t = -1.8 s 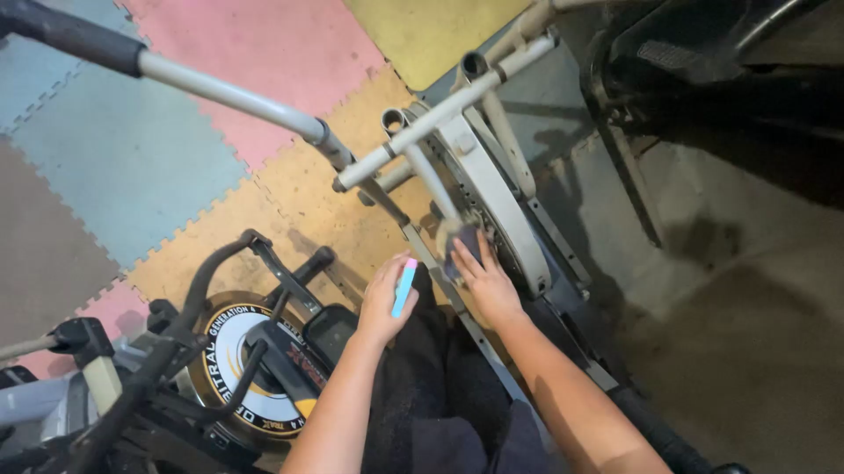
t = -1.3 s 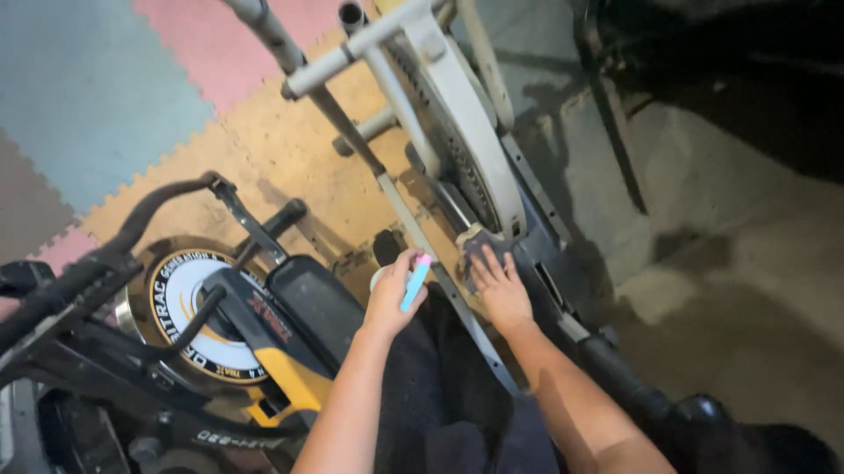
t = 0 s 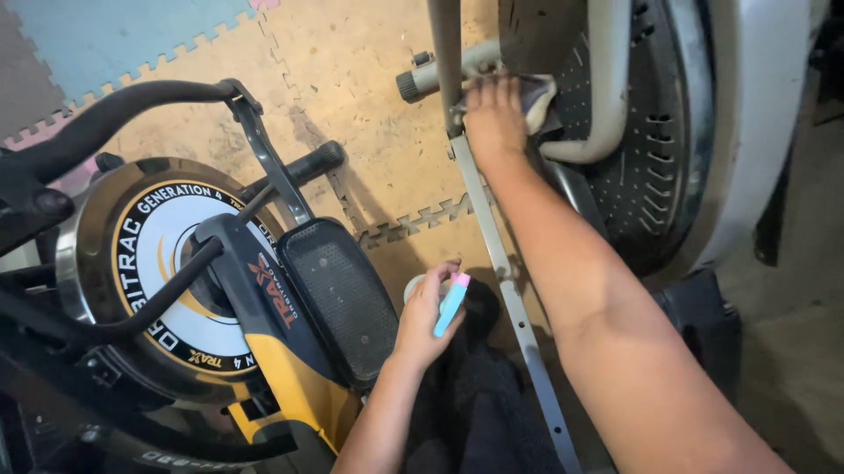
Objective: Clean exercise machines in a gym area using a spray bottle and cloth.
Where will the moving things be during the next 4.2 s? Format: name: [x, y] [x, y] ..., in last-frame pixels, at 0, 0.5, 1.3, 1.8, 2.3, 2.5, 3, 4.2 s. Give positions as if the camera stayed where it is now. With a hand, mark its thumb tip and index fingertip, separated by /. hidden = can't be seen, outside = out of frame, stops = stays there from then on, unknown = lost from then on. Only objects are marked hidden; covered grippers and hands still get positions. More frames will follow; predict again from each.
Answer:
white spray bottle with blue and pink nozzle: [440, 303] [434, 314] [487, 430] [522, 466] [576, 427] [602, 421] [727, 414] outside
purple and beige cleaning cloth: [525, 103] [478, 195] [541, 385] [539, 376] [759, 338] [709, 360] [710, 326] [675, 180]
left hand: [460, 314]/[453, 269] [451, 320]/[443, 277] [503, 442]/[512, 392] outside/[559, 431] [595, 445]/[624, 392] [621, 437]/[655, 388] [738, 424]/[789, 371] outside
right hand: [480, 107]/[484, 88] [482, 234]/[462, 208] [551, 430]/[525, 401] [551, 384]/[548, 375] [712, 371]/[711, 341] [684, 354]/[699, 333] [679, 361]/[697, 318] [653, 164]/[648, 145]

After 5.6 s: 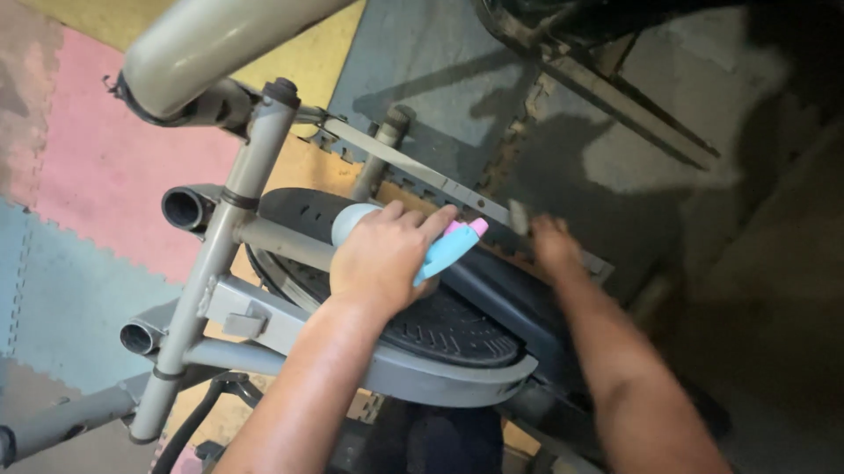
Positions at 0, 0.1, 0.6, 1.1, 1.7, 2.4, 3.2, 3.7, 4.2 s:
white spray bottle with blue and pink nozzle: [415, 244] [416, 242] [422, 251] [323, 384] outside outside outside outside outside
purple and beige cleaning cloth: [521, 220] [559, 233] [468, 235] [414, 234] [258, 229] [182, 291] [358, 412] [494, 406] [445, 390]
left hand: [423, 279]/[448, 209] [425, 280]/[447, 209] [437, 254]/[440, 195] [360, 360]/[319, 315] outside outside outside/[178, 460] outside outside
right hand: [541, 234]/[536, 224] [577, 255]/[571, 247] [468, 256]/[463, 250] [435, 239]/[419, 231] [288, 273]/[212, 232] [231, 328]/[151, 295] [412, 450]/[352, 439] [532, 420]/[500, 399] [473, 398]/[445, 365]

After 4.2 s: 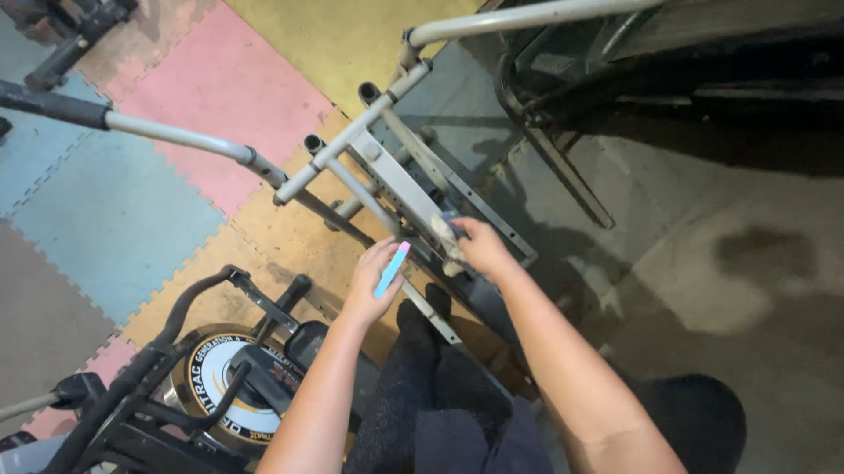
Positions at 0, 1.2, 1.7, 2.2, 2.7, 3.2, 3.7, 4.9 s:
white spray bottle with blue and pink nozzle: [389, 273] [561, 381] [596, 388] [596, 401] [580, 382] [578, 336] [661, 309] outside
purple and beige cleaning cloth: [448, 237] [643, 381] [650, 397] [676, 394] [681, 415] [641, 348] [744, 307] outside
left hand: [399, 276]/[399, 246] [585, 379]/[586, 350] [630, 391]/[630, 362] [632, 400]/[627, 378] [620, 383]/[613, 356] [584, 352]/[610, 339] [674, 322]/[685, 302] outside
right hand: [462, 242]/[451, 225] [685, 414]/[648, 383] [659, 420]/[654, 380] [685, 412]/[681, 388] [670, 429]/[681, 394] [648, 352]/[652, 345] [775, 328]/[752, 294] outside

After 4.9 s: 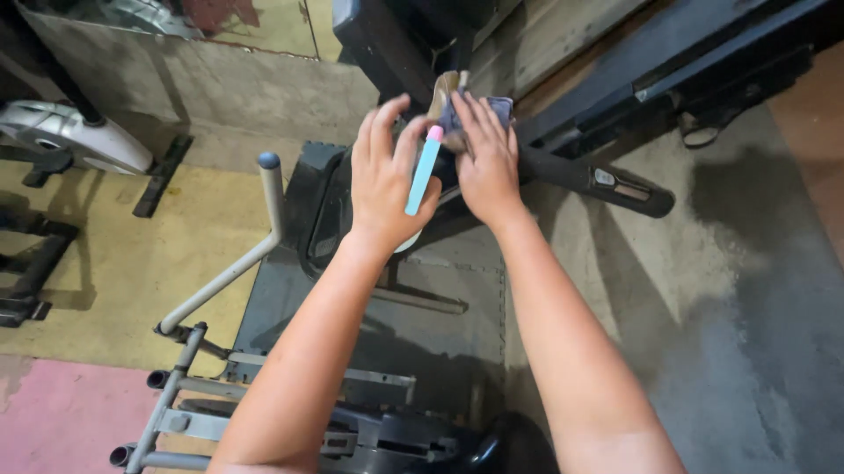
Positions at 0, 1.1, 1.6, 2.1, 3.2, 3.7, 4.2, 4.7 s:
white spray bottle with blue and pink nozzle: [418, 188] [428, 190] [427, 190] [430, 192] [437, 194] [397, 166] [379, 160] [383, 165]
purple and beige cleaning cloth: [468, 113] [496, 134] [581, 169] [522, 136] [531, 179] [610, 128] [451, 71] [437, 46]
left hand: [426, 178]/[427, 120] [453, 181]/[453, 120] [454, 181]/[451, 119] [456, 185]/[452, 121] [460, 186]/[457, 121] [424, 146]/[423, 74] [407, 141]/[416, 82] [406, 142]/[409, 86]
right hand: [467, 147]/[458, 95] [501, 175]/[487, 121] [602, 193]/[587, 168] [506, 164]/[515, 118] [504, 196]/[509, 195] [594, 159]/[607, 120] [442, 89]/[439, 61] [440, 54]/[452, 15]

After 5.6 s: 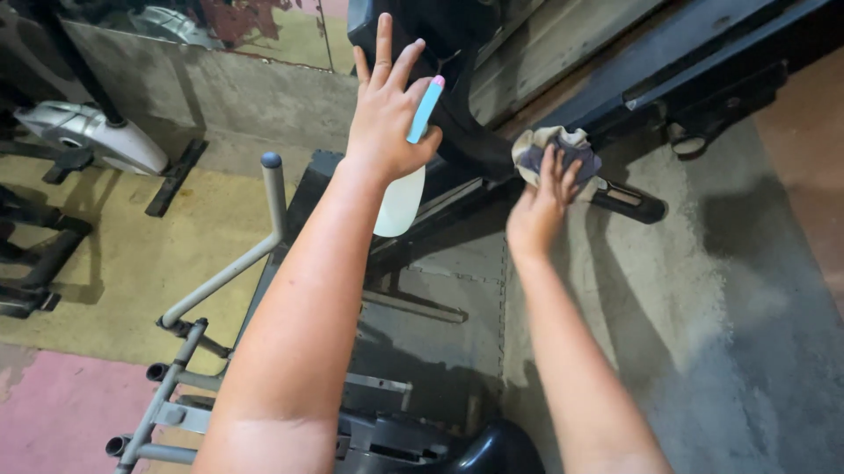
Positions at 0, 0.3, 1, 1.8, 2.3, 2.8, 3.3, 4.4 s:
white spray bottle with blue and pink nozzle: [409, 161] [398, 157] [360, 128] [355, 130] [350, 133] [345, 212] [342, 276] [330, 301]
purple and beige cleaning cloth: [555, 159] [534, 155] outside [464, 22] outside [370, 53] [467, 177] [384, 203]
left hand: [431, 135]/[439, 84] [421, 136]/[429, 100] [385, 101]/[382, 52] [372, 99]/[371, 60] [369, 101]/[368, 53] [364, 194]/[364, 157] [357, 262]/[363, 230] [343, 289]/[347, 261]
right hand: [532, 184]/[552, 144] [500, 168]/[521, 134] [375, 13]/outside [468, 49]/[470, 27] outside [395, 114]/[351, 77] [464, 217]/[447, 192] [390, 237]/[376, 219]

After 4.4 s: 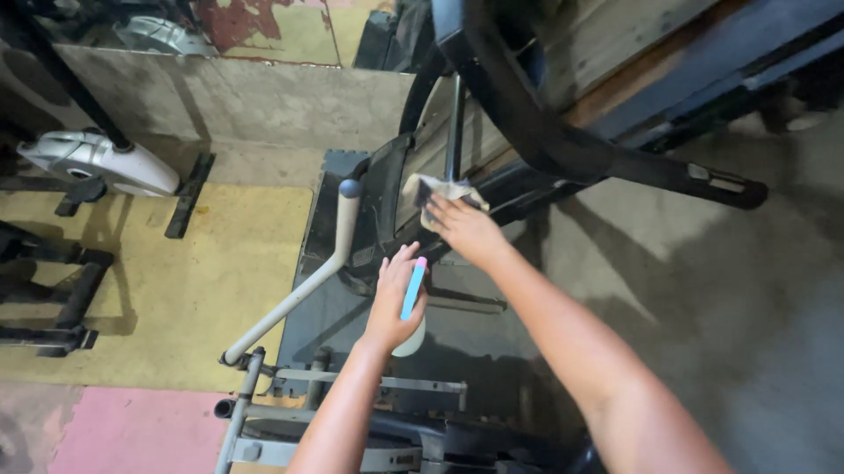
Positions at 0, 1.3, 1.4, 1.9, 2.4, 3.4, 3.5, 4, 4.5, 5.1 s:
white spray bottle with blue and pink nozzle: [410, 309] [632, 200] [664, 190] [671, 174] [666, 167] [621, 188] [619, 188] [613, 190] stops
purple and beige cleaning cloth: [439, 199] [691, 158] [700, 160] [692, 164] [692, 149] [683, 152] [693, 137] [838, 20] [714, 82] [636, 68]
left hand: [421, 295]/[422, 266] [668, 171]/[658, 160] [714, 158]/[699, 145] [733, 122]/[704, 120] [718, 114]/[696, 110] [646, 177]/[624, 145] [646, 175]/[620, 146] [643, 178]/[613, 147] [641, 180]/[611, 152] [639, 181]/[612, 155]
right hand: [450, 234]/[432, 216] [674, 183]/[664, 155] [674, 181]/[660, 157] [659, 174]/[651, 164] [703, 158]/[690, 140] [703, 175]/[694, 151] [729, 169]/[712, 144] [812, 74]/outside [739, 106]/[729, 92] [631, 87]/[628, 90]

